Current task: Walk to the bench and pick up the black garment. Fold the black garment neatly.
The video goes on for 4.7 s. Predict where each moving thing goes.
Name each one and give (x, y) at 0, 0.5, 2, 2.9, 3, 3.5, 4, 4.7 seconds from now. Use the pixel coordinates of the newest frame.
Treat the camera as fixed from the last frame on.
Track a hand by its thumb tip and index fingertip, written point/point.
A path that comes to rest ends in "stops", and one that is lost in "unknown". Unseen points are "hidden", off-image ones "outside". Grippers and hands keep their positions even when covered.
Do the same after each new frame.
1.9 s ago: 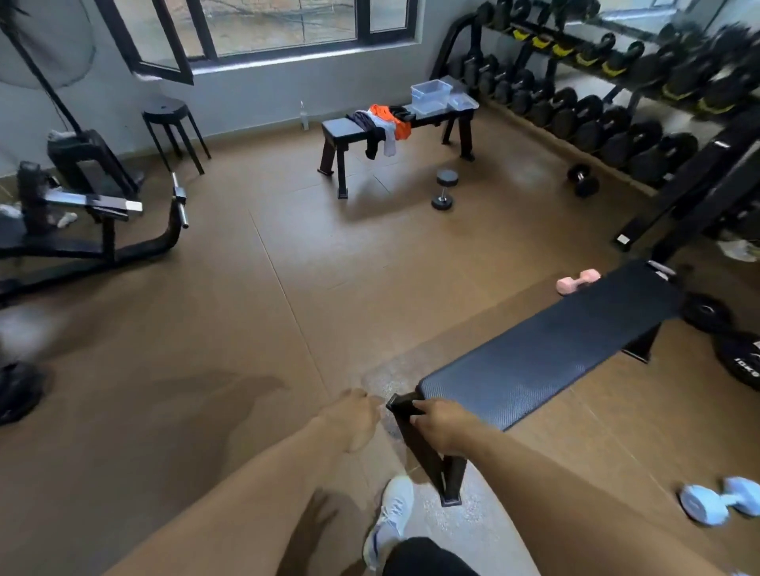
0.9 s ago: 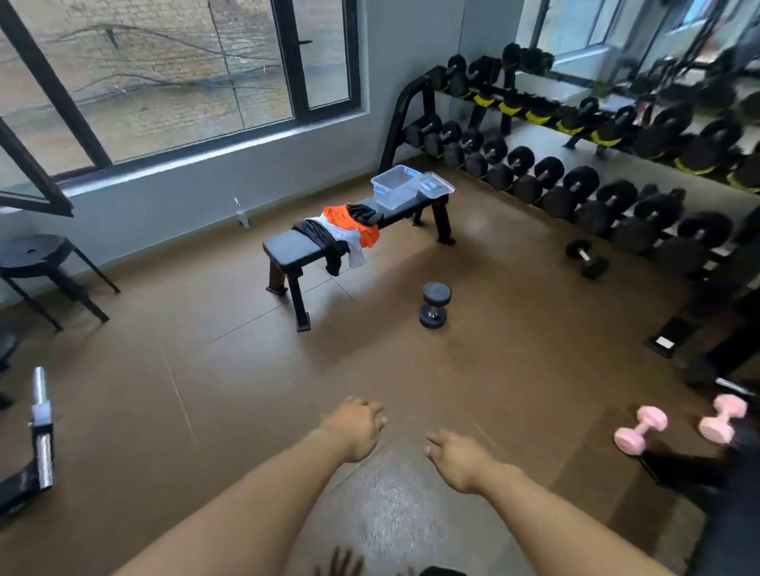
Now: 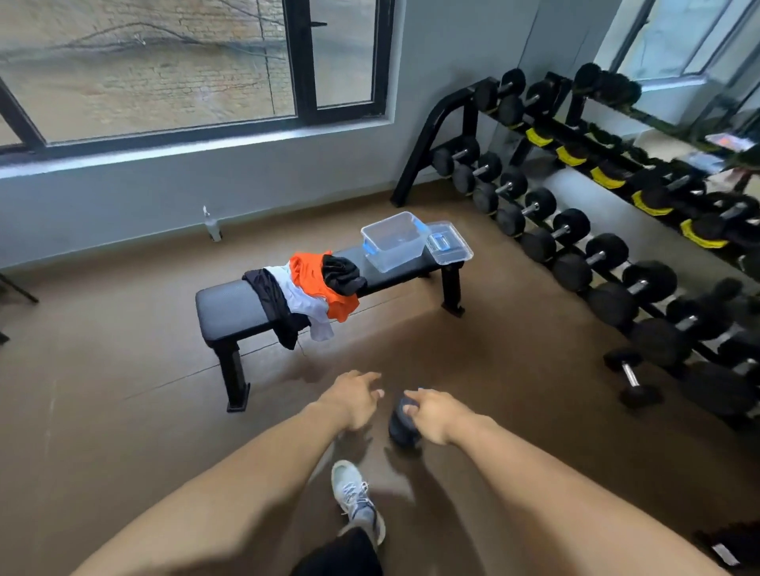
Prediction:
black garment with grey pattern: (342, 274) (342, 274) (341, 273) (336, 267) (337, 271) (337, 277) (323, 278) (341, 277)
left hand: (379, 387)/(376, 371) (370, 253)/(366, 248) (336, 283)/(331, 272) (305, 249)/(311, 254) (308, 253)/(315, 257) (329, 254)/(324, 257) (292, 250)/(296, 254) (338, 259)/(336, 255)
right hand: (406, 404)/(407, 390) (392, 250)/(388, 249) (346, 270)/(337, 263) (330, 239)/(334, 244) (332, 245)/(337, 249) (325, 251)/(327, 255) (339, 261)/(337, 261) (329, 256)/(330, 254)

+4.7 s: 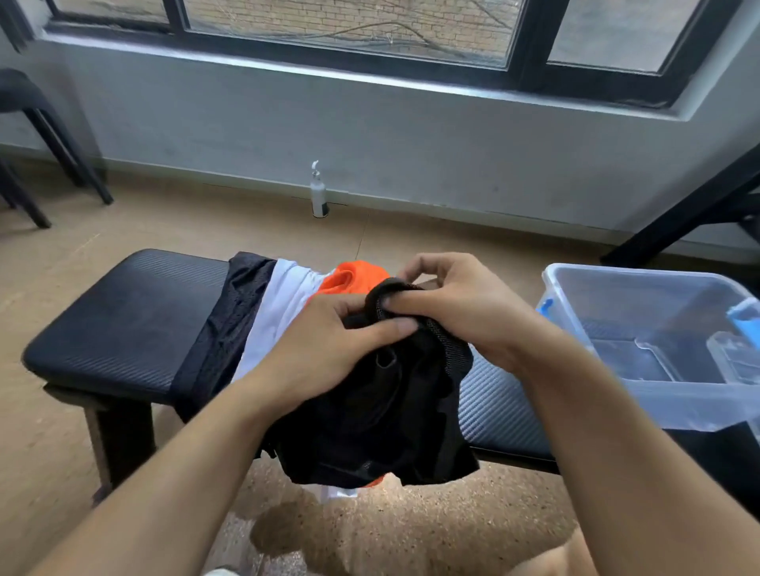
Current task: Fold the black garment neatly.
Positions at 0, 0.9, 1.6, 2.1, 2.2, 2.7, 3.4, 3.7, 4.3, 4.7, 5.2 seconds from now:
black garment with grey pattern: (386, 404) (397, 360) (397, 366) (388, 373) (381, 374) (382, 379) (379, 399) (379, 399) (374, 377) (342, 390) (355, 361)
left hand: (410, 329)/(415, 312) (401, 280)/(371, 277) (300, 268)/(310, 273) (282, 257)/(276, 271) (260, 246)/(267, 261) (326, 263)/(332, 269) (383, 297)/(384, 307) (373, 289)/(373, 307) (364, 295)/(371, 281) (278, 232)/(277, 227) (255, 232)/(257, 226)
right hand: (382, 303)/(392, 296) (430, 263)/(423, 253) (492, 295)/(487, 291) (525, 216)/(519, 227) (506, 225)/(498, 236) (495, 238)/(498, 228) (397, 329)/(388, 307) (383, 328)/(391, 322) (387, 374)/(395, 340) (398, 413)/(425, 382) (452, 301)/(429, 296)

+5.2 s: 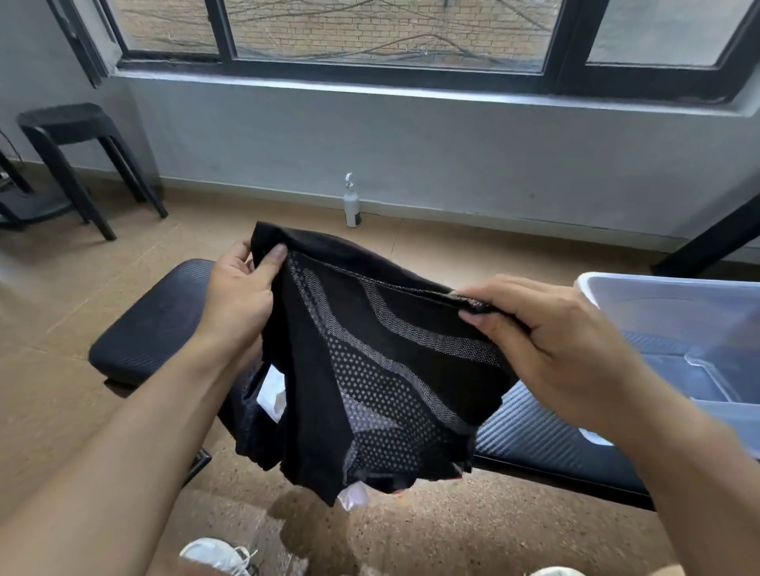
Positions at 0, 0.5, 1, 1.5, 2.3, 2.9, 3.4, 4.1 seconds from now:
black garment with grey pattern: (374, 368) (372, 375) (377, 380) (397, 392) (419, 384) (397, 423) (420, 455) (428, 413)
left hand: (284, 244)/(286, 239) (274, 254)/(278, 249) (287, 260)/(292, 261) (327, 283)/(334, 276) (333, 285)/(341, 283) (402, 309)/(412, 304) (432, 334)/(436, 313) (433, 336)/(436, 314)
right hand: (468, 311)/(445, 306) (493, 284)/(481, 280) (479, 343)/(483, 353) (516, 379)/(541, 374) (525, 274)/(537, 278) (413, 348)/(413, 336) (398, 357)/(398, 343) (443, 327)/(456, 307)

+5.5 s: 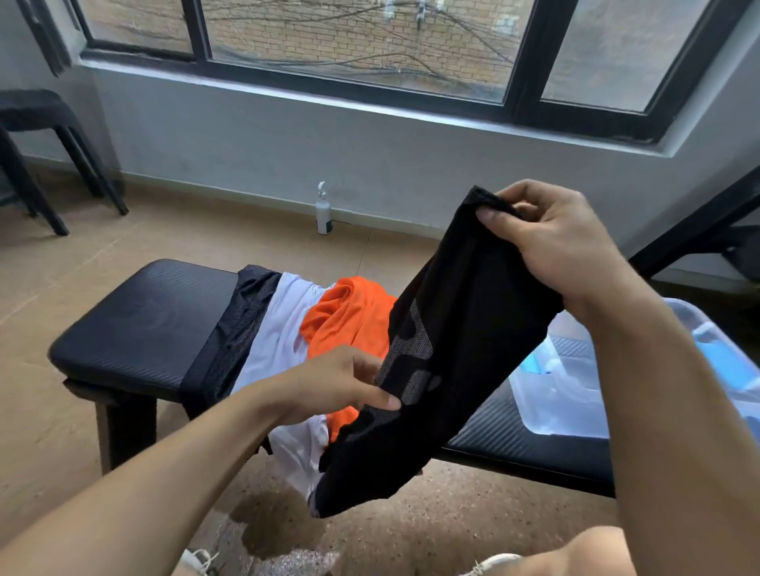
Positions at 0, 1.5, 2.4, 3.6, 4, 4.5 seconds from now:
black garment with grey pattern: (439, 350) (358, 354) (355, 341) (358, 370) (369, 366) (357, 343)
left hand: (396, 405)/(407, 394) (271, 356)/(283, 348) (282, 309)/(276, 308) (284, 339)/(300, 337) (376, 402)/(377, 354) (399, 375)/(397, 329)
right hand: (477, 209)/(481, 215) (434, 426)/(421, 375) (430, 329)/(431, 333) (459, 362)/(444, 348) (463, 357)/(463, 350) (433, 292)/(438, 291)

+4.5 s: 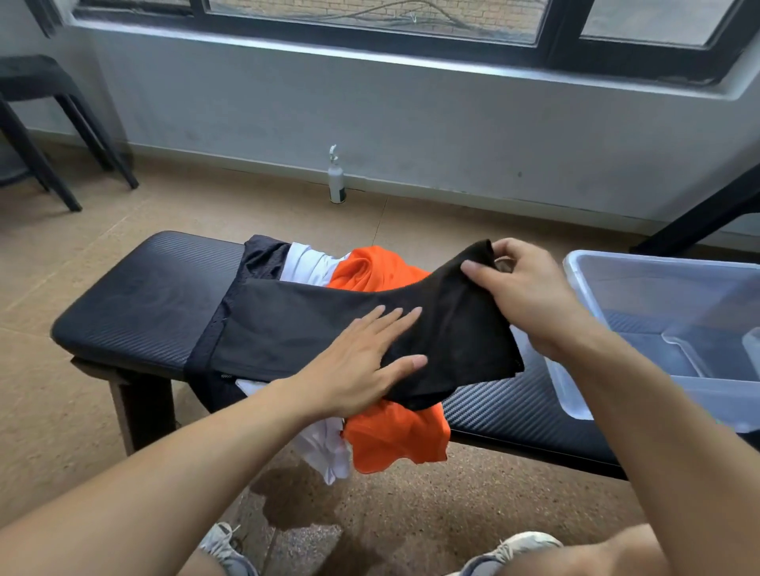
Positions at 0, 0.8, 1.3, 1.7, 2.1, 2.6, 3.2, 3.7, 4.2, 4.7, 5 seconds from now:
black garment with grey pattern: (374, 321) (363, 366) (360, 359) (347, 349) (360, 350) (392, 340) (424, 354) (424, 352) (378, 358) (379, 351) (378, 349)
left hand: (422, 357)/(419, 305) (311, 289)/(322, 291) (310, 334)/(302, 315) (286, 332)/(291, 307) (302, 327)/(319, 285) (376, 310)/(385, 280) (402, 382)/(393, 318) (413, 367)/(415, 320) (369, 294)/(363, 304) (358, 334)/(345, 311) (354, 335)/(342, 292)
right hand: (462, 261)/(467, 260) (359, 281)/(363, 271) (343, 289)/(333, 268) (373, 343)/(366, 312) (399, 340)/(429, 320) (407, 296)/(423, 257) (439, 303)/(443, 289) (452, 318)/(443, 315) (376, 330)/(374, 311) (388, 349)/(434, 362) (377, 353)/(415, 358)

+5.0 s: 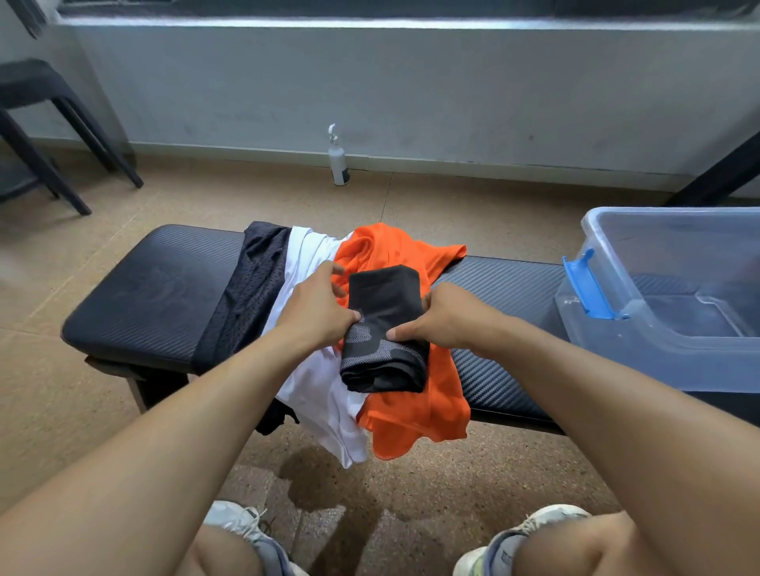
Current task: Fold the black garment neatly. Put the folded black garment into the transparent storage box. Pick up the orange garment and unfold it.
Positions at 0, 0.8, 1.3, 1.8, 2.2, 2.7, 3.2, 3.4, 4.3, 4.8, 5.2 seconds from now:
black garment with grey pattern: (385, 329) (445, 312) (713, 225) (655, 294) (646, 326) (637, 324) (642, 327) stops
orange garment: (437, 362) (437, 362) (437, 362) (437, 362) (437, 362) (437, 362) (437, 362) (437, 362) (404, 331) (419, 327) (416, 323)
left hand: (360, 317)/(345, 273) (448, 259)/(413, 249) (600, 278)/(575, 208) (664, 307)/(629, 224) (674, 313)/(630, 233) (682, 316)/(624, 238) (671, 316)/(631, 239) (669, 313)/(620, 233) (364, 292)/(338, 292) (328, 217)/(323, 222) (343, 204)/(338, 208)
right hand: (383, 333)/(424, 336) (451, 274)/(451, 230) outside (669, 276)/(659, 261) (638, 320)/(672, 315) (667, 336)/(672, 333) (678, 356)/(641, 299) (657, 311)/(651, 245) (419, 347)/(422, 293) (495, 284)/(493, 278) (371, 345)/(403, 310)

